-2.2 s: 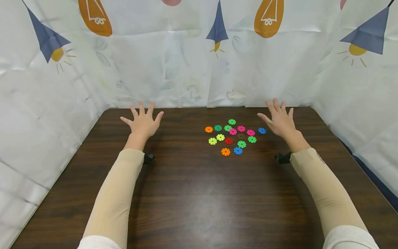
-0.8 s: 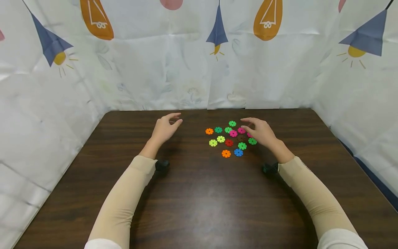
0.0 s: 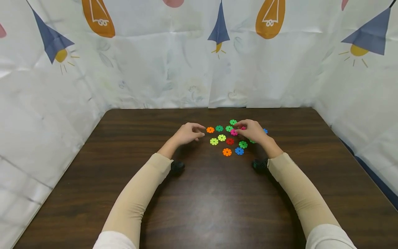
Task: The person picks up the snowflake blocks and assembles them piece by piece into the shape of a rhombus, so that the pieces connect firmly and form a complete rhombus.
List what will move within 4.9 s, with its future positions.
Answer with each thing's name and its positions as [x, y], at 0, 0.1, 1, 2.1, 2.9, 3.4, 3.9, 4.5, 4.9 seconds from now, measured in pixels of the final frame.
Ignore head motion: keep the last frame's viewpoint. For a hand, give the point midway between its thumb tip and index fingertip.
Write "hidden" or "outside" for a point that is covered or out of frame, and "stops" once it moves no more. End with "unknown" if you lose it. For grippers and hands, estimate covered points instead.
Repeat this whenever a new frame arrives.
yellow snowflake block: [214, 141] [214, 141] [214, 142] [214, 140] [211, 135] [209, 126] [210, 126] stops
pink snowflake block: [234, 132] [234, 132] [234, 132] [234, 131] [233, 130] [229, 126] [224, 126] [223, 126] [220, 127]
left hand: [199, 132] [201, 133] [209, 141] [208, 141] [205, 135] [203, 126] [205, 126] stops
right hand: [230, 129] [229, 129] [227, 132] [226, 132] [227, 129] [222, 124] [217, 124] stops

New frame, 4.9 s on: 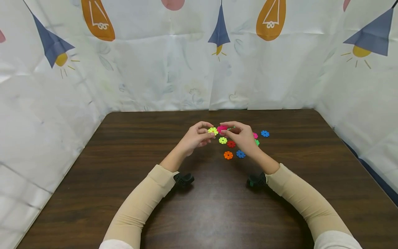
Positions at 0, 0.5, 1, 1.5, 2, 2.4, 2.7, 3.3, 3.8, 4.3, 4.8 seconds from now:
red snowflake block: [231, 144] [231, 144] [231, 144] [231, 144] [231, 144] [231, 144] [231, 144] [231, 144] [231, 144] [231, 140] [228, 134]
right hand: [216, 128] [217, 126] [217, 128] [216, 129] [215, 128] [219, 137] [222, 141] [225, 144] [226, 145] [227, 141] [223, 132]

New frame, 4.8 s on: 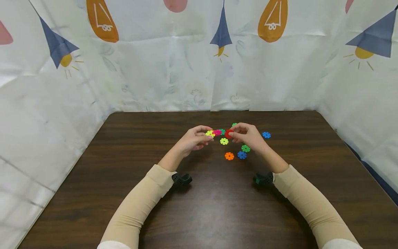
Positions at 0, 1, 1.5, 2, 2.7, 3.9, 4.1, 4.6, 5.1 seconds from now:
red snowflake block: [229, 134] [225, 134] [224, 134] [223, 135] [223, 135] [218, 132] stops
right hand: [224, 133] [220, 132] [218, 132] [218, 132] [218, 132] [223, 151] [224, 154] stops

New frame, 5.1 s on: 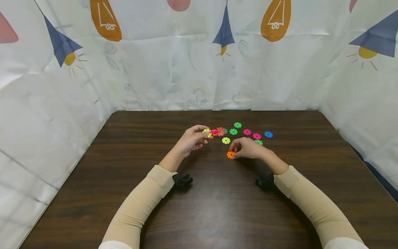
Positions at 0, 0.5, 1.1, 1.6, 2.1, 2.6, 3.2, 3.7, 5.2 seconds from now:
orange snowflake block: [231, 155] [231, 155] [232, 143] [234, 133] [231, 130] [230, 129] [230, 129] [227, 132] [224, 134]
left hand: [203, 131] [202, 132] [201, 131] [202, 132] [203, 133] [204, 134] [204, 134] [208, 135] [211, 135]
right hand: [226, 156] [226, 156] [228, 143] [230, 133] [228, 130] [227, 129] [227, 129] [225, 133] [221, 135]

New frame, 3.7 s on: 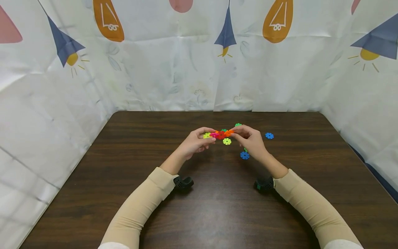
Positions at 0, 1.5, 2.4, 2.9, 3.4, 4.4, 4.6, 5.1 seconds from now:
yellow snowflake block: [207, 136] [204, 137] [205, 137] [204, 137] [205, 138] [200, 137] [200, 138] [201, 141]
pink snowflake block: [214, 136] [211, 137] [211, 138] [211, 137] [211, 138] [205, 133] stops
red snowflake block: [221, 136] [217, 137] [218, 137] [218, 137] [218, 138] [210, 131] stops
orange snowflake block: [228, 133] [225, 135] [224, 136] [224, 135] [224, 136] [217, 128] stops
right hand: [226, 133] [222, 136] [221, 137] [222, 136] [222, 137] [232, 128] [232, 129] [229, 132]

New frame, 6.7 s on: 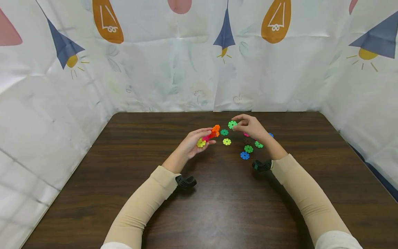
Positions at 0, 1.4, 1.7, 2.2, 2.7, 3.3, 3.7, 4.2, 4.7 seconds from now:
green snowflake block: [233, 124] [224, 127] [223, 128] [223, 129] [223, 129] [220, 126] stops
right hand: [228, 124] [219, 125] [218, 126] [218, 127] [218, 128] [222, 132] [222, 139] [222, 142] [222, 142]

